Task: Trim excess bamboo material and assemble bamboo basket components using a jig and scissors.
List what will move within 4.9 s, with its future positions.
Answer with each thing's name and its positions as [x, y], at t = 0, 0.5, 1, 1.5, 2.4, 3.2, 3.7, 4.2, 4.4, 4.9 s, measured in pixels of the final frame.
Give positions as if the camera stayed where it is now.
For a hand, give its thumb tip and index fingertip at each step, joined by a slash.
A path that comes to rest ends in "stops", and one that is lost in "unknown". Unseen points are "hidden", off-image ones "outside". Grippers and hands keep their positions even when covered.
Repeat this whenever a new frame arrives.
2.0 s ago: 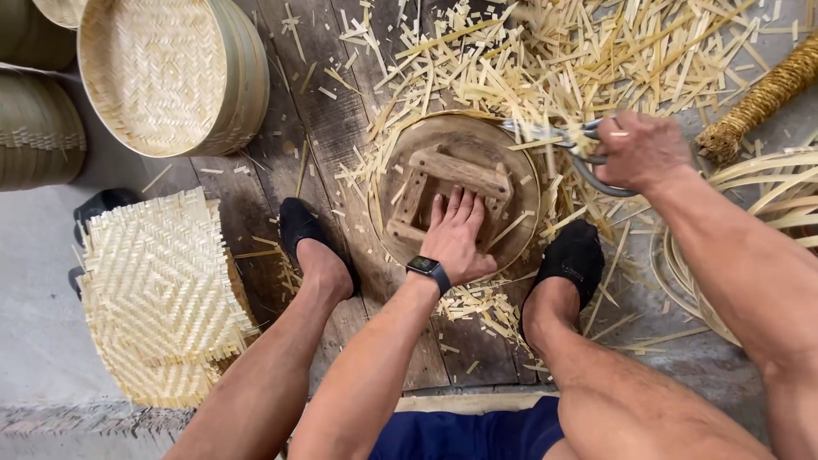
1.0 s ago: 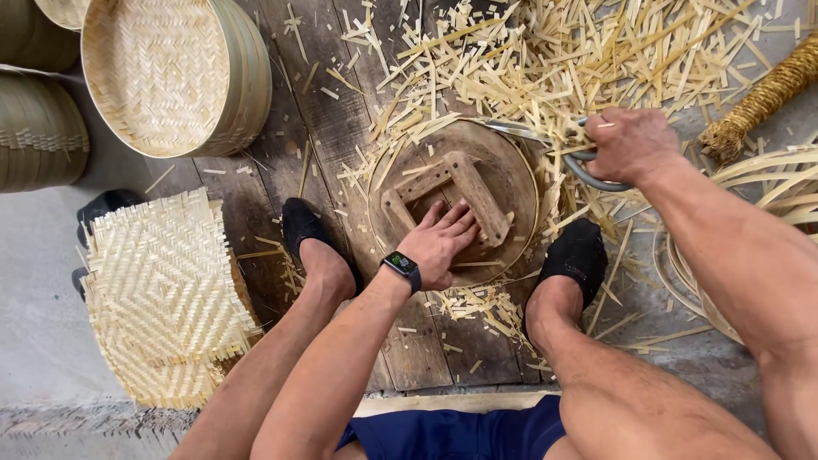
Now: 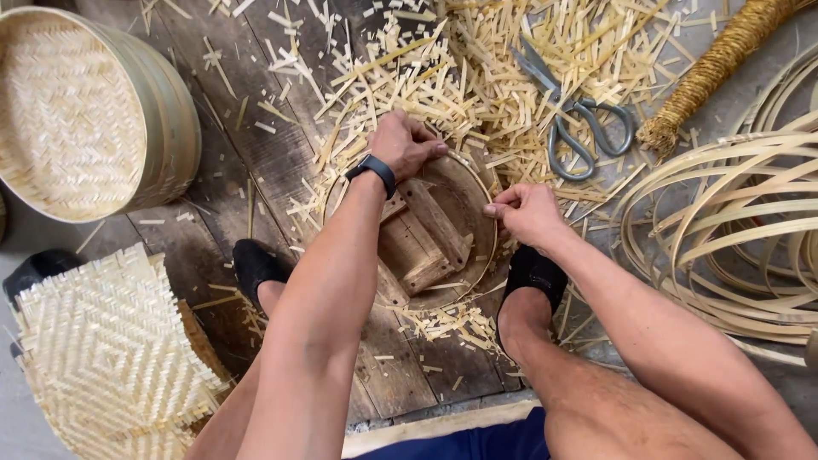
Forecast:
round wooden jig: [412, 225] [409, 217] [416, 215] [420, 200] [397, 208] [506, 179] [466, 177] [433, 175] [420, 174] [420, 174]
round woven bamboo tray: [412, 225] [409, 217] [416, 215] [418, 203] [396, 210] [260, 173] [409, 188] [407, 176] [394, 128] [14, 152]
left hand: [446, 147]/[431, 139] [346, 152]/[339, 156] [337, 208]/[332, 213] [355, 241]/[358, 253] [348, 258]/[347, 257] [121, 219]/[187, 205] [293, 160]/[312, 192] [514, 231]/[506, 186] [400, 237]/[418, 208] [153, 195]/[144, 163]
right hand: [487, 207]/[496, 207] [483, 219]/[499, 213] [489, 218]/[503, 210] [502, 195]/[512, 185] [420, 222]/[429, 177] [580, 170]/[513, 166] [537, 220]/[524, 235] [526, 227]/[531, 231] [527, 228]/[527, 233] [522, 237]/[522, 238]

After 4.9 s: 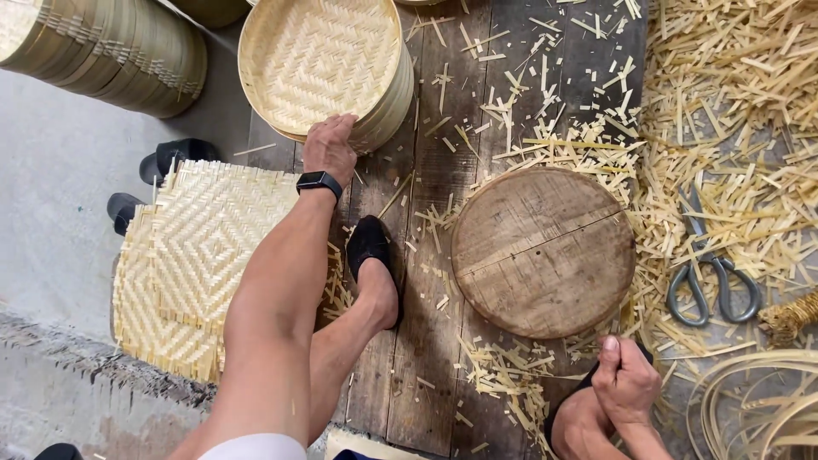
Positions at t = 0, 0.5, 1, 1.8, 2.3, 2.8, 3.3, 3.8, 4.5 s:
round woven bamboo tray: [321, 61] [324, 65] [337, 94] stops
woven bamboo mat: [226, 245] [226, 245] [229, 240] [553, 249] [560, 237] [599, 243] [557, 238] [532, 222] [549, 238]
left hand: [340, 141]/[354, 116] [337, 136]/[352, 120] [279, 235]/[264, 235] [546, 368]/[561, 333] [470, 237]/[456, 236] [549, 303]/[544, 297] [469, 231]/[457, 224] [465, 222]/[443, 203] [613, 232]/[625, 204]
right hand: [610, 339]/[604, 341] [612, 340]/[608, 344] [617, 336]/[612, 342] [657, 294]/[650, 288] [619, 285]/[655, 261] [544, 292]/[553, 250] [541, 289]/[552, 247] outside unknown

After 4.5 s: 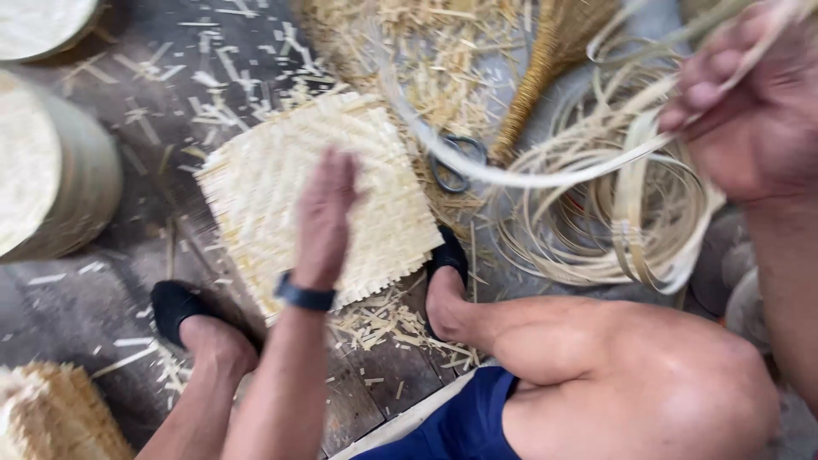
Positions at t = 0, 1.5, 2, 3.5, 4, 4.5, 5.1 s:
woven bamboo mat: [322, 204] [322, 204] [322, 204] [322, 204] [329, 179] [320, 195] [320, 204]
thin bamboo hoop: [569, 70] [276, 178] [324, 200] [338, 211] [338, 189] [328, 204] [326, 212]
left hand: [335, 163]/[336, 143] [171, 227]/[191, 242] [237, 242]/[228, 233] [268, 258]/[261, 255] [301, 124]/[295, 113] [291, 134]/[291, 150] [250, 150]/[258, 168]
right hand: [781, 87]/[760, 110] [395, 136]/[379, 107] [401, 167]/[399, 149] [407, 184]/[411, 177] [329, 283]/[310, 241] [302, 133]/[304, 126] [353, 131]/[364, 154]

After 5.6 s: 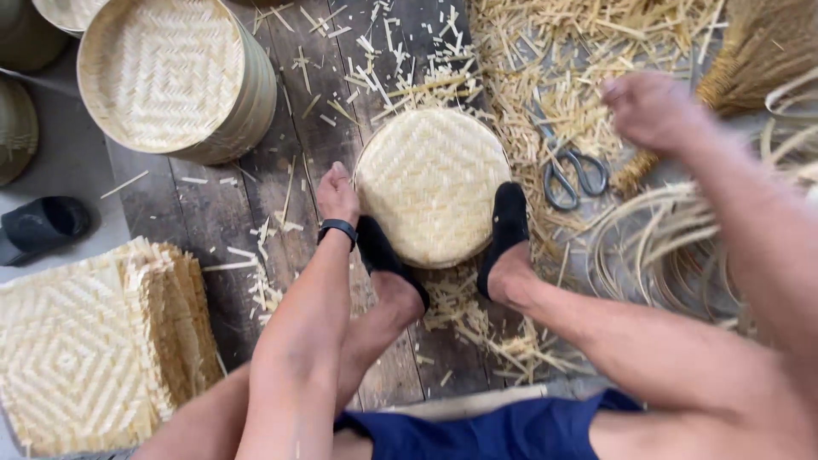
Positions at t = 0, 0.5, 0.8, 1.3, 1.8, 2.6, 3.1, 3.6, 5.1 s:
large metal scissors: [559, 152] [559, 152] [559, 152] [559, 152] [559, 152] [567, 169] [598, 145] [570, 195] [517, 166]
round wooden jig: hidden hidden hidden [463, 185] [474, 195] [465, 217] [457, 200] [450, 200] [449, 202]
woven bamboo mat: [432, 187] [441, 192] [449, 172] [466, 183] [478, 193] [470, 215] [461, 198] [455, 199] [451, 201]
thin bamboo hoop: [432, 190] [441, 195] [448, 174] [463, 185] [474, 195] [465, 217] [457, 200] [450, 200] [449, 202]
left hand: [340, 162]/[345, 178] [349, 180]/[362, 195] [338, 176]/[360, 176] [364, 171]/[375, 174] [446, 227]/[408, 184] [479, 168]/[455, 145] [500, 199]/[444, 159] [496, 224]/[465, 162] [503, 215]/[452, 188]
right hand: [603, 89]/[605, 102] [537, 163]/[532, 168] [555, 139]/[528, 160] [555, 169]/[539, 170] [488, 200]/[493, 151] [572, 212]/[591, 192] [565, 166]/[565, 175] [554, 200]/[574, 209] [534, 179]/[555, 161]

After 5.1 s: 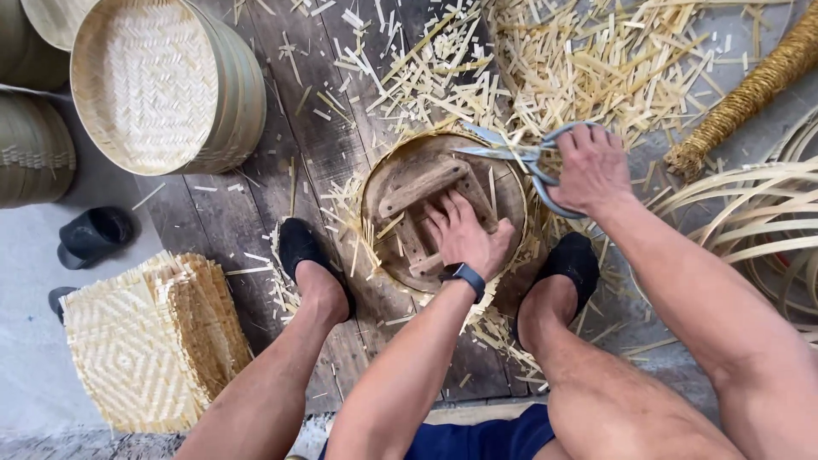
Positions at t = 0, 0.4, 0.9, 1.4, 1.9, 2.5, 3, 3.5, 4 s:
large metal scissors: [527, 155] [550, 161] [532, 163] [519, 158] [537, 161] [558, 158] [543, 176] [533, 169] [552, 164]
round wooden jig: [444, 212] [446, 215] [447, 225] [451, 223] [447, 222] [450, 223] stops
woven bamboo mat: [444, 212] [446, 215] [447, 225] [451, 223] [447, 222] [450, 223] stops
thin bamboo hoop: [444, 212] [446, 215] [447, 225] [451, 223] [447, 222] [450, 223] stops
left hand: [506, 223]/[448, 193] [494, 258]/[460, 201] [476, 284]/[469, 219] [457, 300]/[472, 237] [500, 237]/[441, 185] [484, 267]/[469, 198] [467, 280]/[484, 212] [502, 241]/[441, 203] [495, 273]/[461, 209]
right hand: [547, 171]/[573, 145] [561, 177]/[586, 161] [559, 176]/[575, 153] [539, 174]/[568, 150] [555, 179]/[583, 152] [569, 188]/[599, 152] [561, 187]/[582, 175] [553, 174]/[571, 158] [568, 166]/[591, 167]

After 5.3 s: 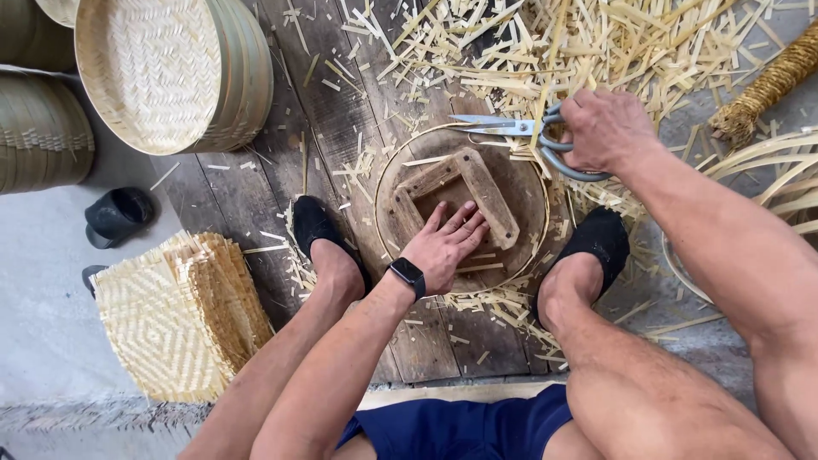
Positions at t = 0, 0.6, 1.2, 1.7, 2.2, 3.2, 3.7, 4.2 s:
large metal scissors: [530, 128] [528, 130] [656, 110] [656, 96] [651, 74] stops
round wooden jig: [461, 208] [452, 210] [456, 212] [448, 210] [472, 224] [465, 219] [468, 202] [473, 199]
woven bamboo mat: [461, 208] [452, 210] [456, 212] [448, 210] [472, 224] [465, 219] [468, 202] [473, 199]
thin bamboo hoop: [461, 208] [452, 210] [456, 212] [448, 210] [472, 224] [465, 219] [468, 202] [473, 199]
left hand: [446, 271]/[485, 222] [422, 259]/[453, 234] [437, 263]/[466, 234] [492, 268]/[465, 214] [482, 157]/[477, 157] [397, 176]/[394, 174] [444, 269]/[434, 265] [459, 270]/[449, 269]
right hand: [565, 140]/[579, 118] [554, 152]/[573, 126] [670, 145]/[697, 128] [678, 111]/[705, 96] [624, 142]/[645, 128] [544, 214]/[560, 204] [560, 213]/[566, 202] [551, 218]/[568, 191]

